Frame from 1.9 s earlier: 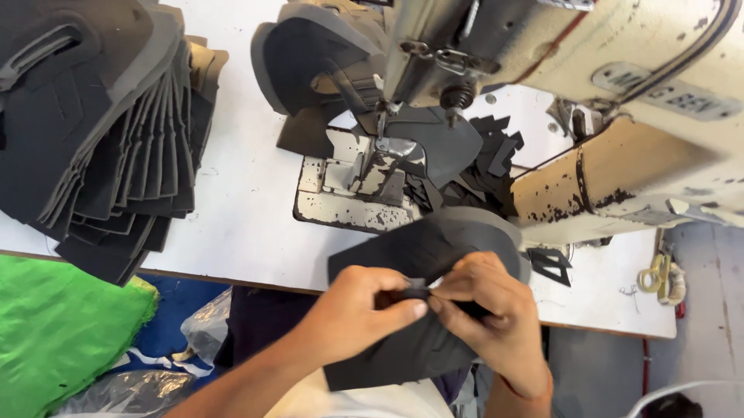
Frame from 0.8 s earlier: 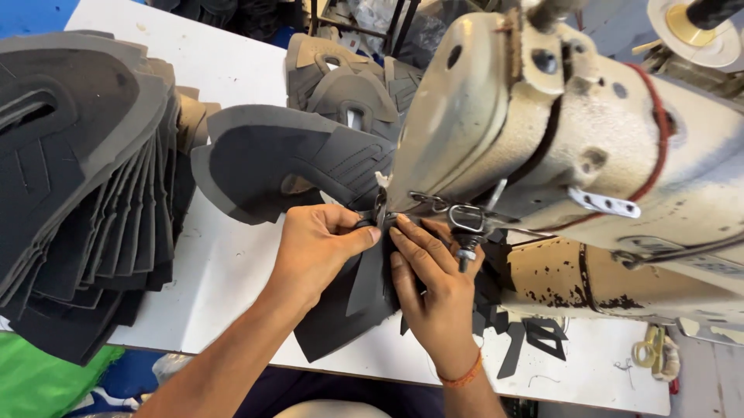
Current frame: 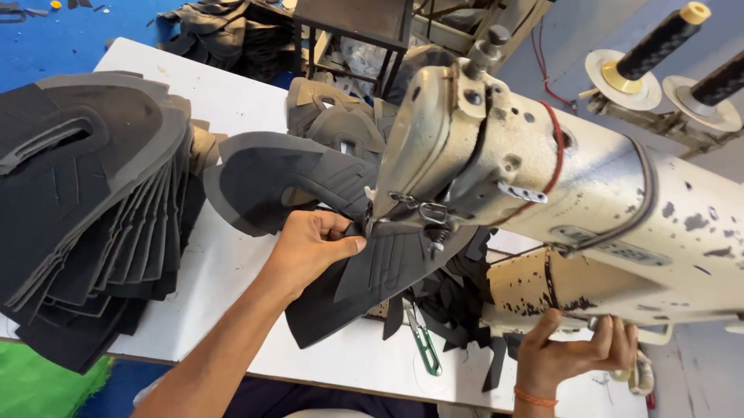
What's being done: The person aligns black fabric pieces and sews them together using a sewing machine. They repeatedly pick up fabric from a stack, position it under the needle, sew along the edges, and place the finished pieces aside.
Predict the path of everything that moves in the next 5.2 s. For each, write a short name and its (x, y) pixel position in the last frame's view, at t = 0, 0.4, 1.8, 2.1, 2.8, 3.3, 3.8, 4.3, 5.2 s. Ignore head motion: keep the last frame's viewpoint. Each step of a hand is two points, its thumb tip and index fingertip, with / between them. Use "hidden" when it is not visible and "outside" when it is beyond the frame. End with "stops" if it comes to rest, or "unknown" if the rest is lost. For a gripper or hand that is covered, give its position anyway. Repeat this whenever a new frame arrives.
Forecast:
black fabric shoe upper: (291, 180) (287, 189) (337, 152) stops
black fabric shoe upper: (372, 267) (366, 268) (364, 261) (354, 255) (349, 240) (347, 231) (352, 222) (353, 217) (358, 205)
left hand: (361, 244)/(359, 239) (359, 240)/(356, 233) (363, 230)/(361, 225) (359, 237)/(359, 228) (358, 230)/(360, 207) (360, 219)/(366, 198) (356, 236)/(345, 216) (352, 224)/(339, 210) (355, 206)/(340, 198)
right hand: (576, 311)/(604, 319) (394, 213)/(370, 179) (366, 268)/(384, 245) (368, 265)/(382, 240) (374, 251)/(386, 221) (378, 237)/(385, 226) (379, 262)/(391, 243) (366, 274)/(384, 239) (370, 254)/(388, 225)

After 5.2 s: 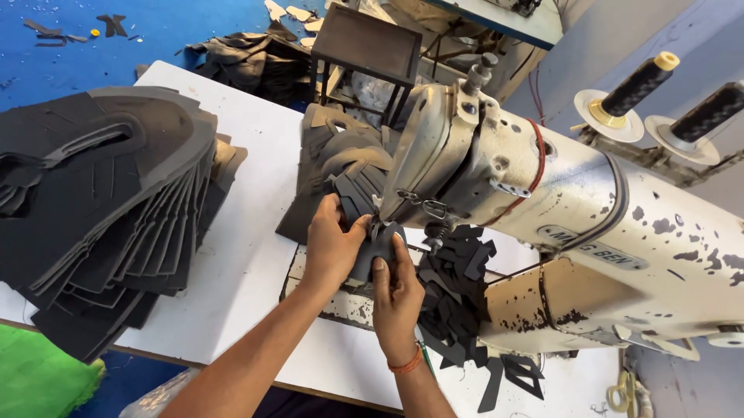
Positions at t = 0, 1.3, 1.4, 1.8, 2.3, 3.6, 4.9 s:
black fabric shoe upper: (370, 215) (347, 280) (339, 280) (341, 273) (341, 267) (323, 234) (340, 177)
left hand: (367, 215)/(354, 208) (366, 249)/(363, 247) (365, 249)/(363, 248) (362, 245)/(358, 244) (364, 238)/(360, 232) (369, 253)/(363, 268) (372, 221)/(364, 234)
right hand: (379, 261)/(396, 235) (376, 278)/(393, 247) (371, 285)/(390, 250) (376, 277)/(389, 245) (381, 271)/(381, 257) (384, 269)/(388, 258) (565, 331)/(601, 337)

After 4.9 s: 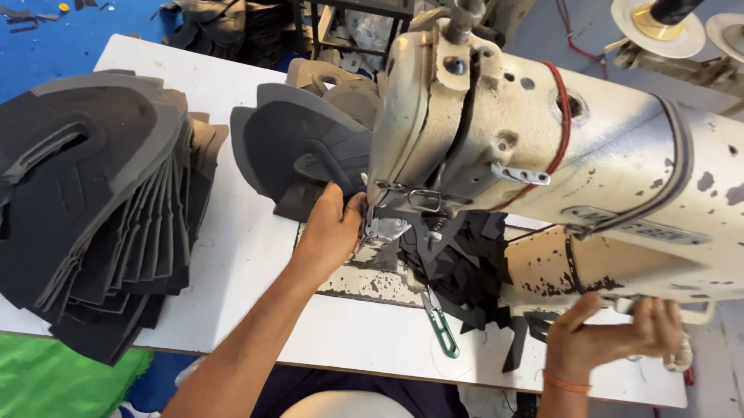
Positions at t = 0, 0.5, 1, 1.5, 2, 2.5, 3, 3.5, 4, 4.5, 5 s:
black fabric shoe upper: (314, 151) (309, 156) (357, 168) (327, 195) stops
black fabric shoe upper: (70, 157) (70, 157) (70, 157) (57, 188) (72, 199) (338, 342) (336, 360) (418, 321) (387, 372) (389, 381) (387, 383)
black fabric trim strip: hidden hidden hidden hidden hidden hidden (432, 255) (392, 347) (376, 380) (390, 387) (391, 395)
left hand: (365, 194)/(358, 210) (346, 218)/(346, 219) (311, 177)/(319, 154) (154, 194)/(97, 148) (194, 248)/(90, 200) (304, 377)/(297, 340) (319, 378)/(316, 367) (371, 352)/(381, 341) (374, 384)/(375, 364) (385, 399)/(378, 380) (375, 417)/(386, 394)
right hand: (596, 295)/(641, 299) (642, 305)/(676, 306) (369, 358)/(374, 355) (368, 347)/(371, 347) (378, 369)/(380, 335) (381, 372)/(380, 341) (432, 258)/(440, 254) (375, 406)/(389, 370) (397, 394)/(400, 360) (402, 404)/(405, 384) (405, 412)/(411, 399)

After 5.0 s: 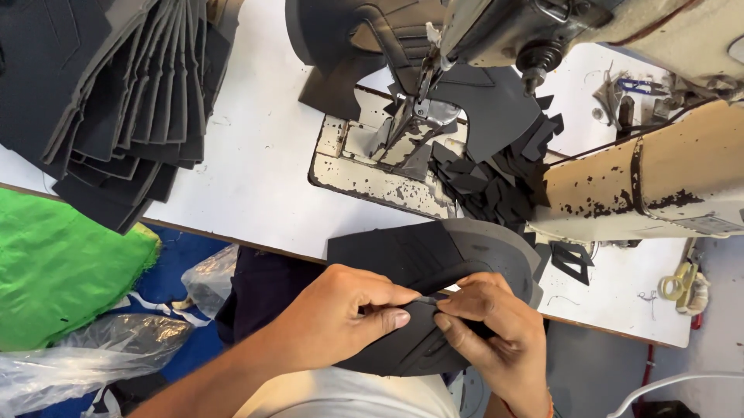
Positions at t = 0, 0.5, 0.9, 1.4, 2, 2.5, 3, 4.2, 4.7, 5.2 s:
black fabric shoe upper: (378, 41) (378, 41) (378, 41) (378, 41) (378, 41) (378, 41) (378, 41) (327, 76) outside outside
black fabric shoe upper: (430, 284) (418, 293) (424, 289) (421, 291) (424, 198) (404, 197) (400, 190) (414, 170) (413, 173) (401, 180)
black fabric trim strip: (424, 302) (426, 303) (428, 302) (420, 295) (415, 181) (414, 158) (412, 156) (397, 158) (407, 153) (404, 154)
left hand: (407, 321)/(419, 301) (408, 307)/(412, 300) (415, 312)/(417, 301) (416, 306)/(417, 297) (425, 147)/(425, 147) (415, 126)/(414, 126) (417, 124)/(418, 123) (413, 128)/(406, 118) (417, 123)/(412, 117) (415, 125)/(413, 118)
right hand: (436, 321)/(446, 308) (463, 312)/(446, 292) (446, 319)/(450, 303) (432, 311)/(440, 296) (447, 182)/(446, 150) (442, 155)/(439, 122) (446, 157)/(445, 125) (421, 75)/(395, 30) (470, 167)/(482, 147) (435, 171)/(453, 144)

